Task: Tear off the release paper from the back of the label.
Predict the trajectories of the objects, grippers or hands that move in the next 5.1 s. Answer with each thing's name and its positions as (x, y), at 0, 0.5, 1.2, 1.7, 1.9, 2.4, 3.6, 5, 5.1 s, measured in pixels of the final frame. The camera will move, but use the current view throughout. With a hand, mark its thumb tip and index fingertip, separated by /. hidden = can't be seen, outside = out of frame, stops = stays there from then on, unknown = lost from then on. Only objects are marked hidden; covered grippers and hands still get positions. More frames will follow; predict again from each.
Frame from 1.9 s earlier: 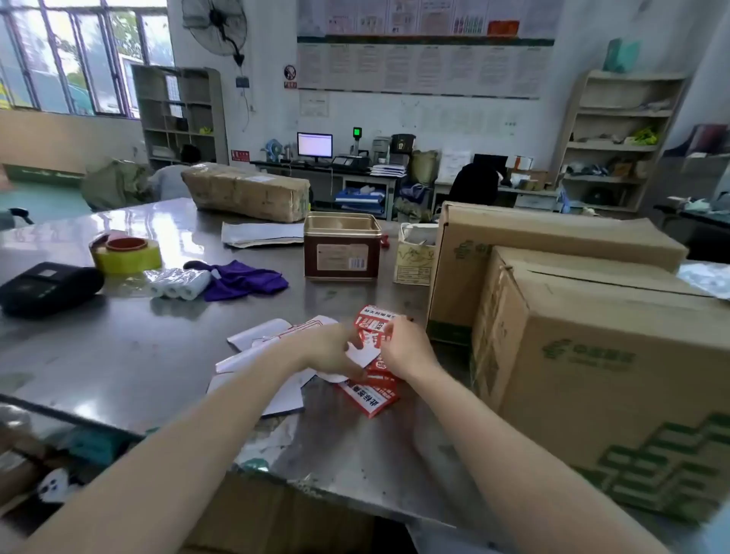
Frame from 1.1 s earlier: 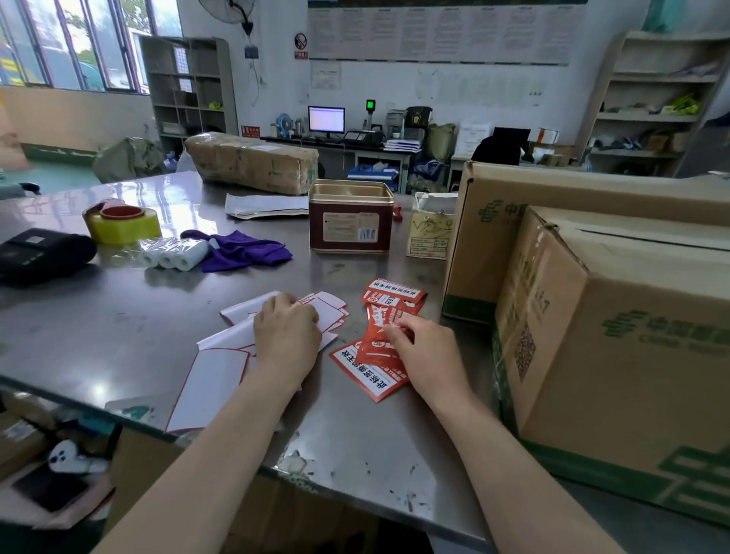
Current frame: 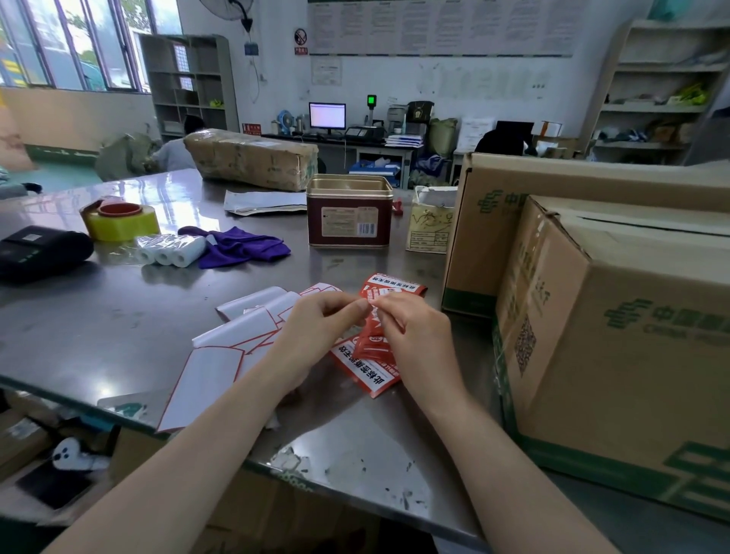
red and white seal label: (373, 313) (371, 313) (370, 314) (372, 317) (371, 319) (373, 322) (367, 304) (373, 288) (374, 293)
left hand: (366, 296)/(375, 304) (363, 294)/(373, 302) (364, 302)/(373, 303) (368, 308)/(380, 308) (369, 308)/(379, 307) (369, 314)/(381, 313) (354, 279)/(331, 263) (374, 307)/(359, 298) (361, 300)/(355, 297)
right hand: (375, 311)/(372, 290) (374, 308)/(372, 291) (373, 310)/(371, 297) (374, 306)/(374, 297) (373, 306)/(376, 296) (376, 307)/(376, 304) (397, 280)/(391, 282) (387, 273)/(386, 272) (382, 274)/(384, 273)

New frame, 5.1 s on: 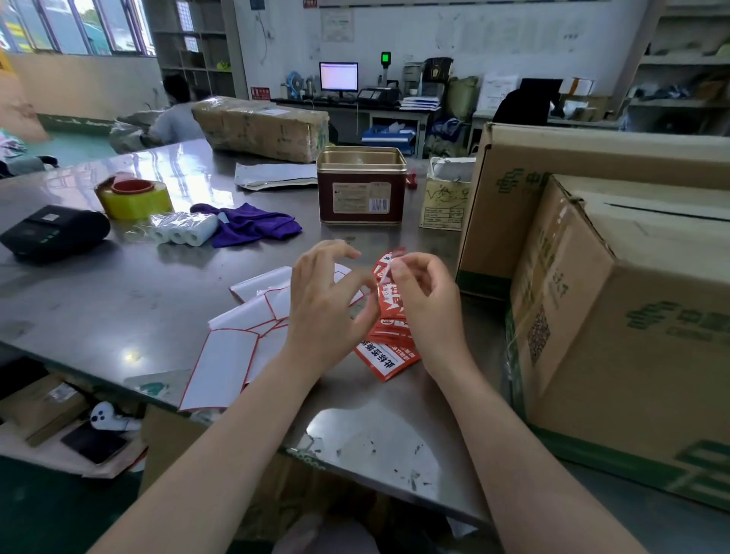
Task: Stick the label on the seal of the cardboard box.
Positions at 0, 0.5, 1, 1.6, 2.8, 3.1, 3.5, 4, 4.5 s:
red and white seal label: (386, 278) (388, 228) (463, 130) (628, 93) (599, 158) (596, 172) (608, 185) (603, 196) (601, 203)
left hand: (372, 284)/(366, 281) (347, 229)/(349, 230) (415, 120)/(429, 121) (562, 47)/(561, 59) (544, 138)/(538, 161) (539, 163)/(531, 176) (544, 180)/(544, 190) (543, 190)/(536, 202) (543, 208)/(527, 217)
right hand: (394, 259)/(396, 258) (424, 231)/(423, 247) (494, 98)/(532, 64) (710, 32)/(691, 62) (680, 136)/(669, 172) (676, 150)/(664, 183) (689, 163)/(680, 190) (687, 173)/(670, 200) (678, 176)/(665, 205)

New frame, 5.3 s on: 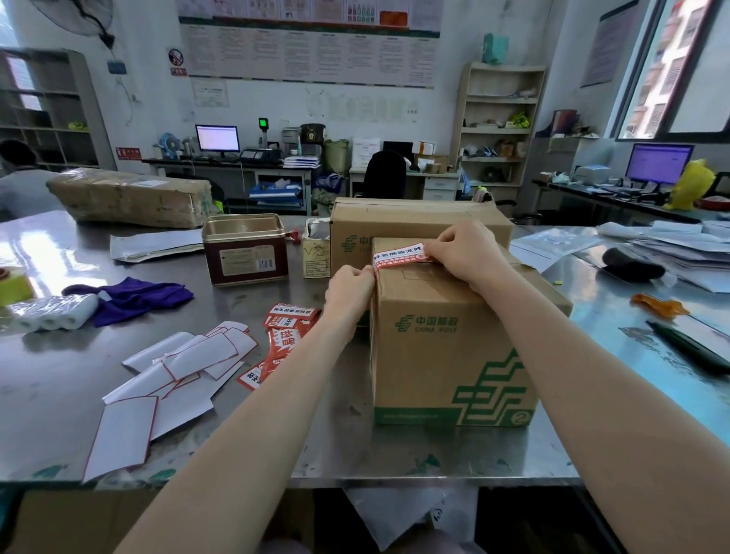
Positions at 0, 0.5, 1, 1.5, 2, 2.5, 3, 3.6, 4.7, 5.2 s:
left hand: (374, 261)/(376, 285) (383, 234)/(400, 241) (434, 251)/(434, 249) (366, 237)/(389, 250) (392, 249)/(393, 248) (392, 238)/(404, 254) (386, 225)/(399, 248) stops
right hand: (425, 242)/(428, 263) (429, 244)/(436, 264) (457, 230)/(456, 247) (433, 247)/(407, 242) (431, 251)/(411, 241) (437, 246)/(413, 250) (432, 242)/(424, 255) (440, 234)/(428, 232) (430, 238)/(419, 239) (419, 245)/(415, 240)

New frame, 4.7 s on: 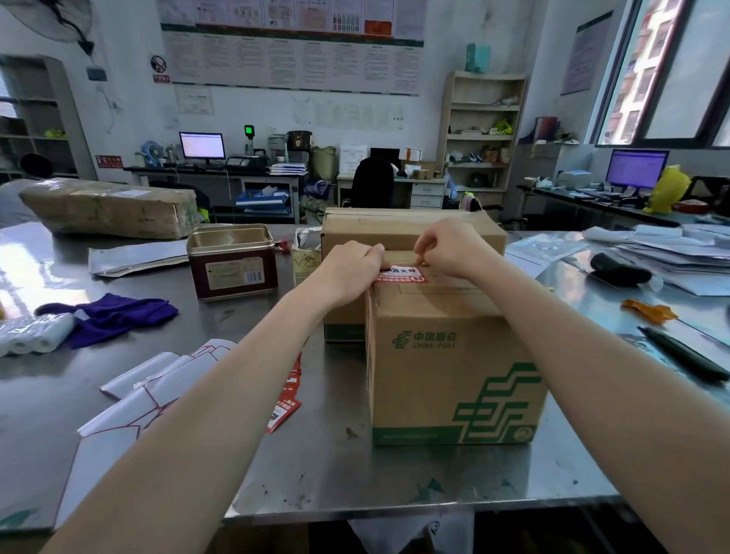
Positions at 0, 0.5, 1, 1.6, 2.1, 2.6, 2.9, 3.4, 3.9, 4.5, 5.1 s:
right hand: (426, 251)/(414, 252) (415, 258)/(410, 253) (415, 259)/(411, 266) (415, 267)/(416, 263) (408, 259)/(423, 267) (410, 264)/(413, 269) (411, 263)/(416, 268) (417, 260)/(419, 264) (408, 263)/(419, 264) (410, 265)/(412, 269) (415, 253)/(413, 257)

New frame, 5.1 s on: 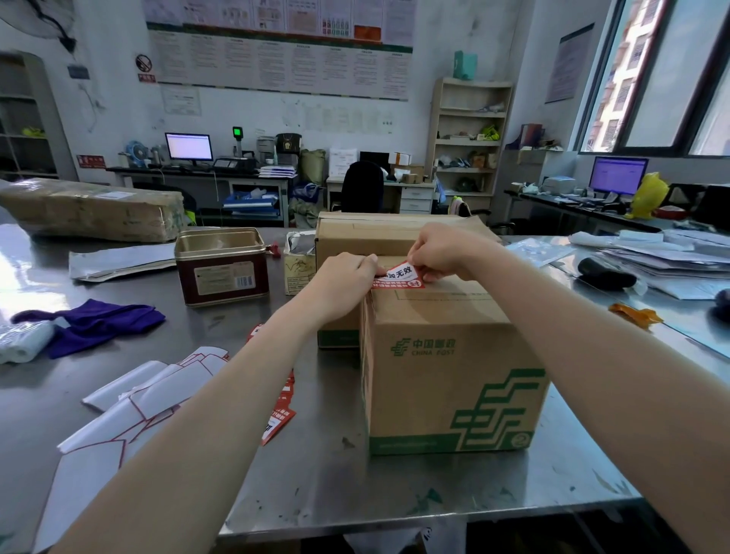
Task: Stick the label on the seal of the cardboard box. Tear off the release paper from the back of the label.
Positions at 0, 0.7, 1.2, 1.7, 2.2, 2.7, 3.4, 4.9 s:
left hand: (373, 252)/(390, 268) (398, 282)/(396, 271) (400, 282)/(398, 267) (396, 281)/(398, 283) (400, 279)/(395, 267) (461, 303)/(425, 277) (374, 284)/(383, 271) (257, 385)/(254, 362)
right hand: (411, 258)/(408, 262) (406, 271)/(401, 258) (409, 264)/(409, 263) (405, 260)/(409, 256) (486, 262)/(479, 267) (452, 257)/(439, 260) (414, 275)/(416, 293) (265, 367)/(291, 355)

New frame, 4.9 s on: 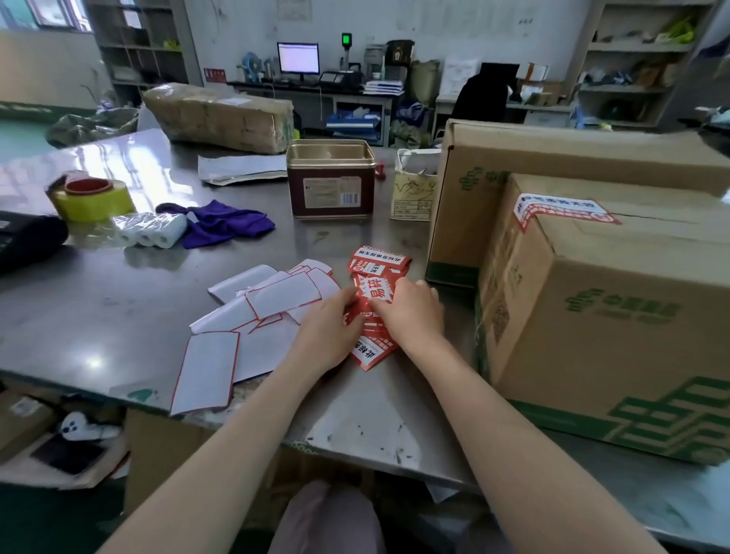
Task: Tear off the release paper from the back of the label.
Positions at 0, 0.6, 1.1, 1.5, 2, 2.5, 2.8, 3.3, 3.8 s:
red fragile label with starburst: (374, 288) (377, 290) (356, 278) (295, 246) (295, 279) (284, 280) stops
red and white seal label: hidden hidden (369, 306) (370, 295) (369, 298) (365, 295) (363, 294) (371, 272) (379, 265)
left hand: (362, 308)/(360, 284) (368, 286)/(360, 268) (343, 273)/(344, 288) (292, 251)/(288, 248) (286, 284)/(284, 286) (349, 278)/(346, 271) (351, 274)/(357, 278) (352, 285)/(348, 262) (348, 274)/(345, 267)
right hand: (370, 291)/(396, 284) (408, 273)/(413, 267) (389, 280)/(379, 269) (347, 303)/(370, 280) (347, 309)/(369, 287) (364, 286)/(368, 293) (365, 280)/(365, 285) (385, 271)/(394, 265) (393, 267)/(397, 268)

